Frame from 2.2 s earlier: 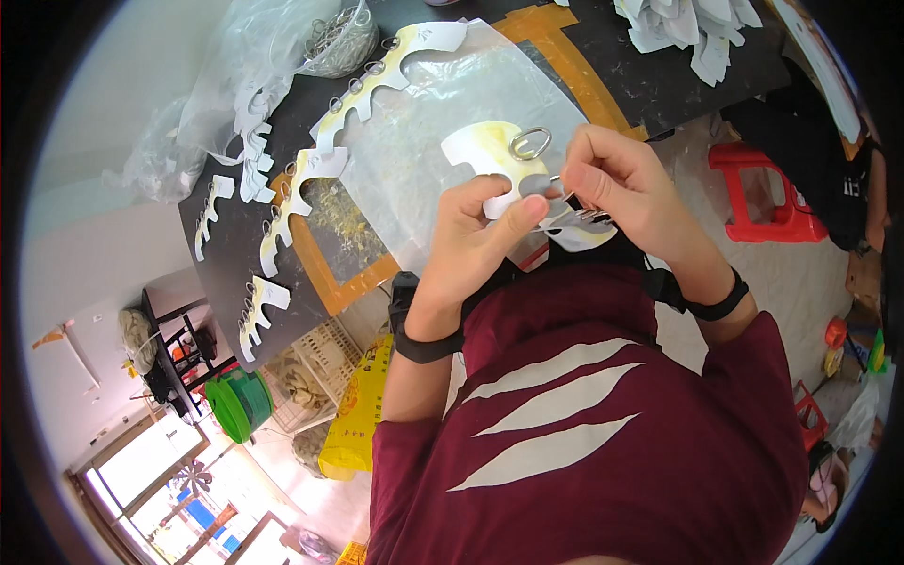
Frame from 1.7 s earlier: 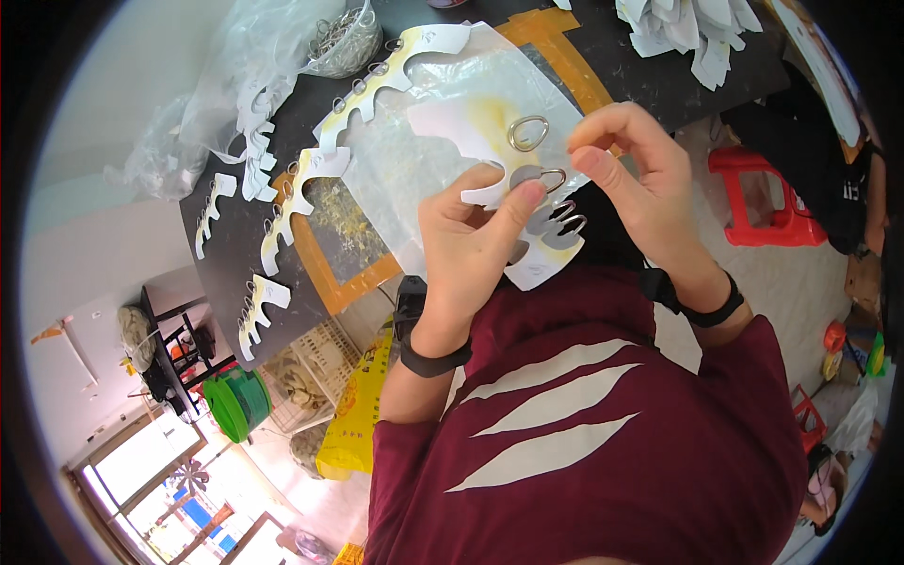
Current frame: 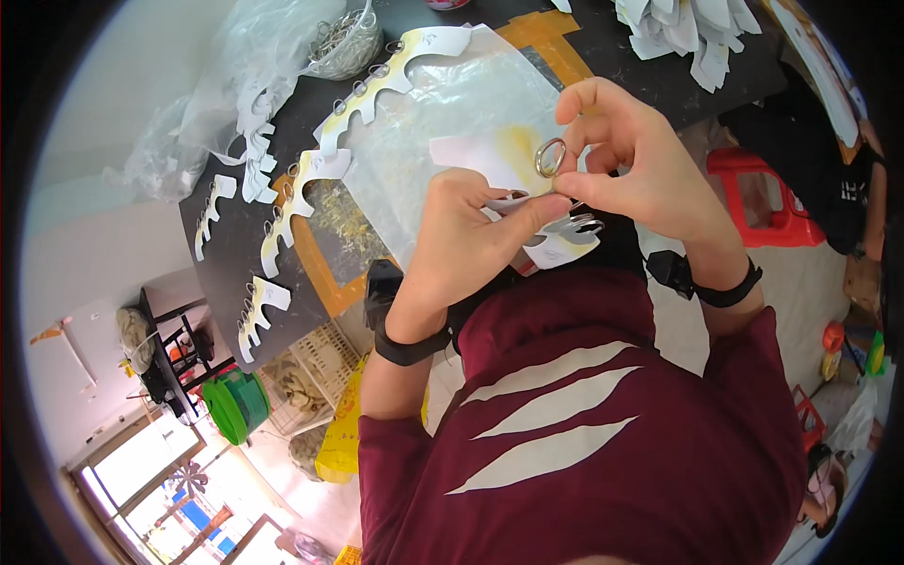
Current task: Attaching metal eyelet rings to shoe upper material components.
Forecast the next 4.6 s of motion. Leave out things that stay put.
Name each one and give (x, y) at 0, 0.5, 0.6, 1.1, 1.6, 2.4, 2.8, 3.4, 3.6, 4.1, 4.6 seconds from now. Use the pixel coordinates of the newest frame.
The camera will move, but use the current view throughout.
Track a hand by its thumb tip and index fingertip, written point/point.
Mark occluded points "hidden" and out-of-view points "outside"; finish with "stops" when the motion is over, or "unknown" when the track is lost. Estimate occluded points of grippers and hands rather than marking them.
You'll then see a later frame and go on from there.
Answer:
white scalloped shoe upper piece: (525, 195) (514, 177) (505, 169) (543, 213) (531, 194) (522, 182) (527, 178) (532, 185) (553, 186) (513, 166) (536, 138)
metal eyelet ring: (549, 157) (524, 146) (516, 136) (538, 151) (553, 129) (549, 128) (548, 135) (534, 125) (542, 117) (527, 157) (517, 184)
left hand: (560, 202)/(554, 197) (540, 182)/(541, 169) (533, 173)/(534, 164) (546, 184)/(552, 190) (495, 165)/(532, 184) (560, 204)/(560, 193) (566, 207)/(576, 204) (535, 202)/(548, 181) (510, 216)/(535, 174) (498, 179)/(499, 181) (515, 171)/(523, 180)
right hand: (573, 179)/(561, 120) (559, 180)/(566, 183) (555, 177)/(563, 182) (570, 175)/(579, 196) (572, 157)/(581, 188) (569, 155)/(578, 189) (574, 159)/(588, 185) (565, 147)/(584, 173) (576, 122)/(598, 139) (491, 131)/(490, 120) (556, 194)/(574, 182)

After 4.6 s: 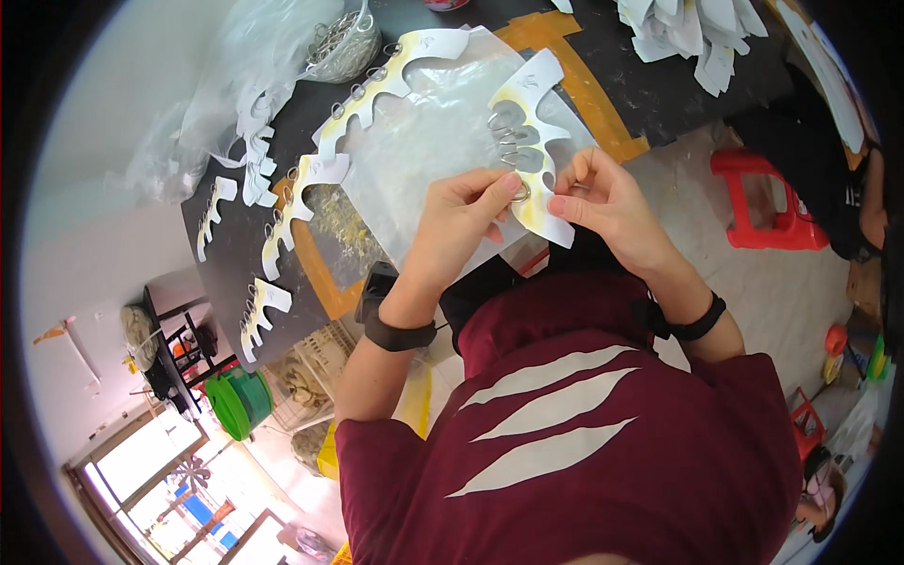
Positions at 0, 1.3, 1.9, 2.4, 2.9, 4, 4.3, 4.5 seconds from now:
white scalloped shoe upper piece: (537, 144) (537, 150) (528, 155) (537, 145) (518, 135) (470, 151) stops
metal eyelet ring: (517, 191) (526, 195) (517, 203) (509, 180) (495, 175) (491, 190) (498, 184) (484, 184)
left hand: (515, 178)/(524, 186) (523, 190)/(525, 184) (512, 201)/(535, 185) (508, 180)/(489, 150) (496, 190)/(472, 145) (498, 195)/(470, 166) (505, 201)/(481, 169) (484, 191)/(474, 174)
right hand: (556, 202)/(575, 190) (544, 199)/(545, 151) (536, 198)/(539, 138) (536, 176)/(539, 129) (518, 173)/(515, 133) (508, 179)/(516, 138) (513, 182)/(518, 141) (504, 188)/(509, 149)

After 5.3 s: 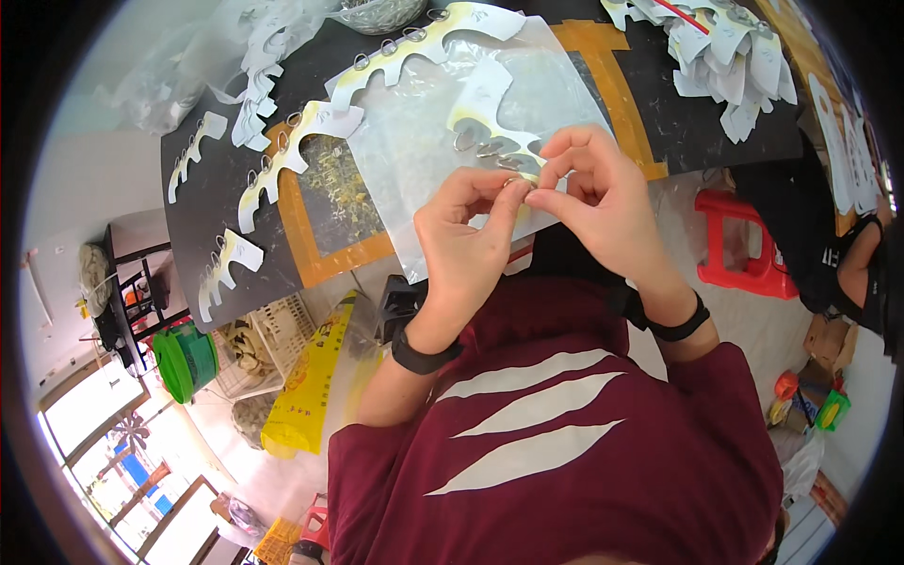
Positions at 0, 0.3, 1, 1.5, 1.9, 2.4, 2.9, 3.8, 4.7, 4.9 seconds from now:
white scalloped shoe upper piece: (511, 137) (514, 146) (527, 128) (531, 122) (531, 131) (546, 133) (550, 129) (539, 97) (542, 107) (545, 108)
metal eyelet ring: (517, 184) (526, 191) (531, 192) (525, 183) (508, 156) (499, 178) (527, 172) (515, 166) (526, 165) (530, 168)
left hand: (521, 185)/(513, 178) (526, 199)/(519, 189) (532, 202)/(540, 166) (524, 193)/(528, 146) (528, 179)/(506, 124) (519, 169)/(477, 105) (517, 155)/(493, 117) (518, 177)/(514, 173) (523, 177)/(523, 168) (527, 181)/(527, 171)
right hand: (541, 198)/(552, 153) (553, 203)/(561, 154) (565, 184)/(582, 129) (558, 177)/(572, 119) (540, 181)/(577, 131) (540, 186)/(558, 108) (546, 161)/(559, 99) (538, 185)/(517, 131) (541, 180)/(545, 147) (545, 182)/(544, 144)

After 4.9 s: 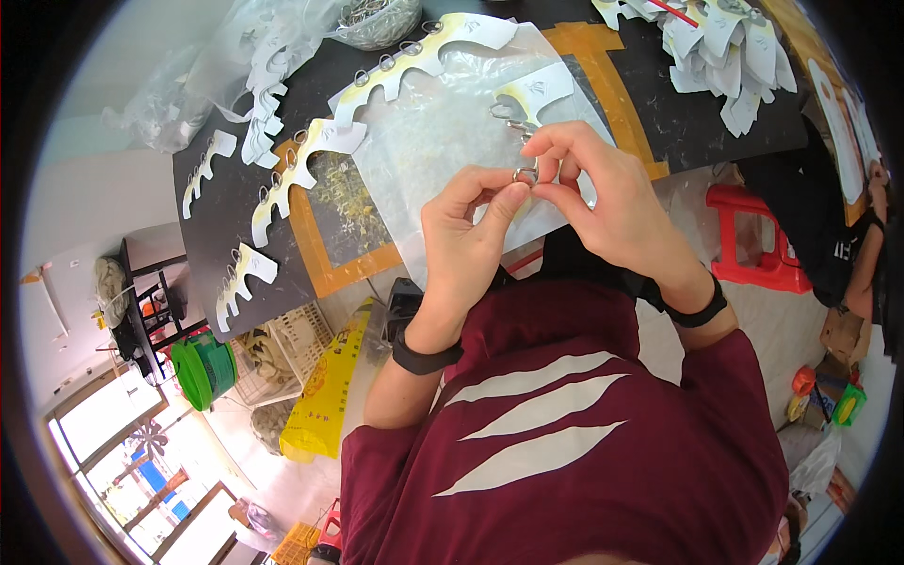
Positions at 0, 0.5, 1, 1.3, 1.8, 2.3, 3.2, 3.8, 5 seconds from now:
white scalloped shoe upper piece: (537, 116) (552, 132) (545, 134) (560, 141) (567, 148) (568, 141) (562, 141) (567, 139) (560, 162)
metal eyelet ring: (525, 177) (524, 170) (523, 171) (529, 166) (532, 171) (531, 164) (545, 172) (550, 169) (512, 163)
left hand: (523, 189)/(524, 179) (512, 174)/(520, 166) (517, 180)/(520, 169) (522, 169)/(529, 165) (522, 173)/(534, 167) (537, 189)/(512, 135) (542, 205)/(511, 132) (541, 203)/(516, 136) (516, 181)/(485, 122)
right hand: (541, 190)/(536, 153) (553, 196)/(545, 162) (546, 196)/(556, 182) (551, 196)/(556, 187) (554, 208)/(552, 196) (559, 213)/(541, 190) (561, 201)/(561, 189) (557, 203)/(564, 187) (577, 227)/(539, 222)

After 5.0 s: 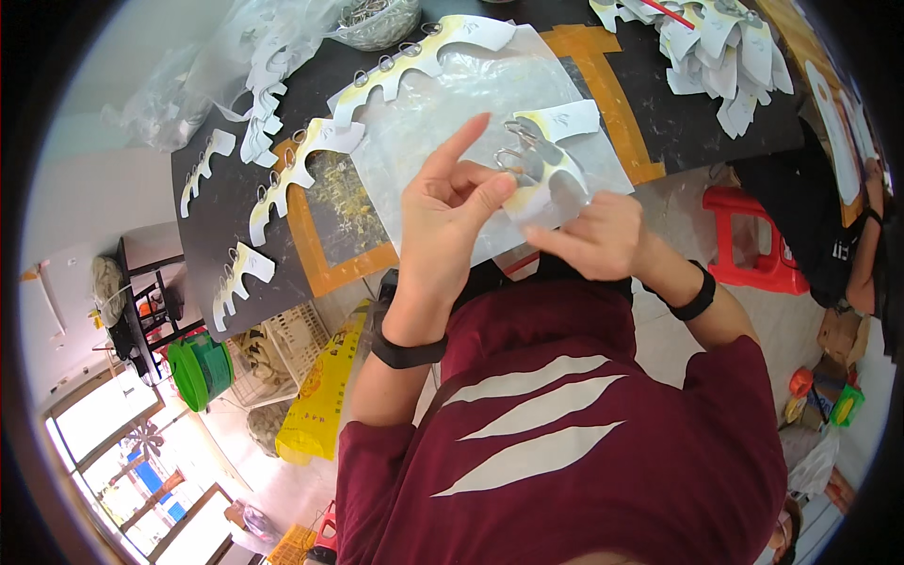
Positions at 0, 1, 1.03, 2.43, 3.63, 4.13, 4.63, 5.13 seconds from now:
white scalloped shoe upper piece: (557, 162) (565, 171) (565, 171) (467, 167) (461, 170) (460, 174) (468, 169) (465, 169)
metal eyelet ring: (508, 162) (524, 198) (523, 196) (536, 176) (538, 172) (540, 166) (541, 160) (537, 157)
left hand: (512, 180)/(482, 123) (513, 217)/(516, 206) (513, 216)/(514, 207) (545, 229)/(558, 216) (524, 166)/(516, 154) (526, 153)/(516, 148) (518, 143)/(509, 141) (514, 145)/(505, 130)
right hand: (573, 227)/(535, 221) (538, 186)/(511, 136) (538, 186)/(507, 136) (557, 130)/(523, 94) (553, 154)/(549, 129) (557, 145)/(555, 119) (557, 135)/(555, 111) (554, 134)/(551, 113)

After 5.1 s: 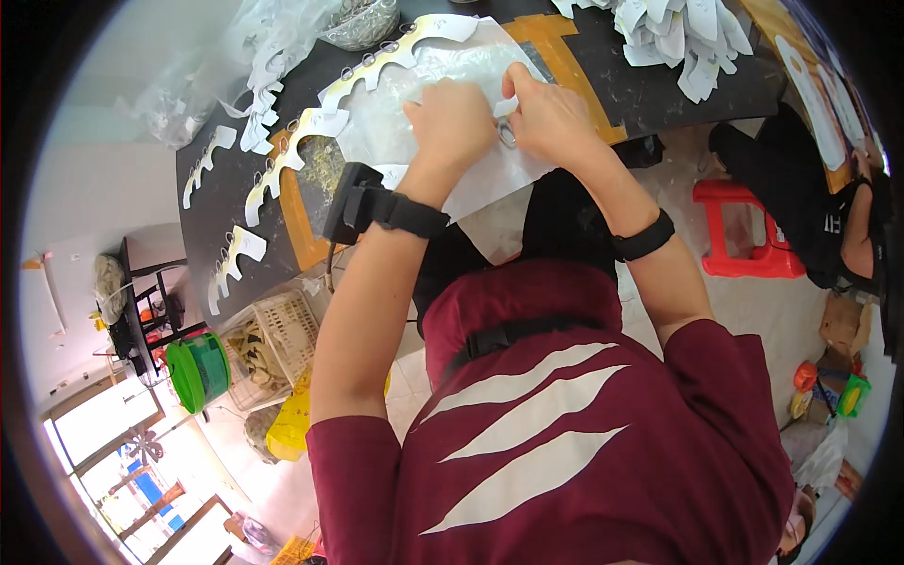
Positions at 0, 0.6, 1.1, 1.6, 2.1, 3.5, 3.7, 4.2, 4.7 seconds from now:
white scalloped shoe upper piece: (441, 148) (449, 154) (468, 148) (476, 155) (509, 149) stops
metal eyelet ring: (507, 134) (514, 131) (516, 136) (523, 137) (547, 167) (533, 137) (531, 131) (533, 136) (529, 147)
left hand: (486, 126)/(477, 113) (502, 127)/(495, 109) (493, 132)/(501, 79) (511, 135)/(504, 82) (533, 145)/(532, 86) (519, 134)/(514, 132) (514, 137)/(509, 135) (518, 143)/(518, 125) (513, 138)/(514, 126)
right hand: (520, 111)/(515, 91) (524, 115)/(526, 95) (527, 113)/(527, 86) (526, 116)/(528, 85) (531, 109)/(547, 80) (544, 110)/(543, 76) (547, 117)/(552, 73) (549, 127)/(558, 69) (540, 136)/(540, 84)

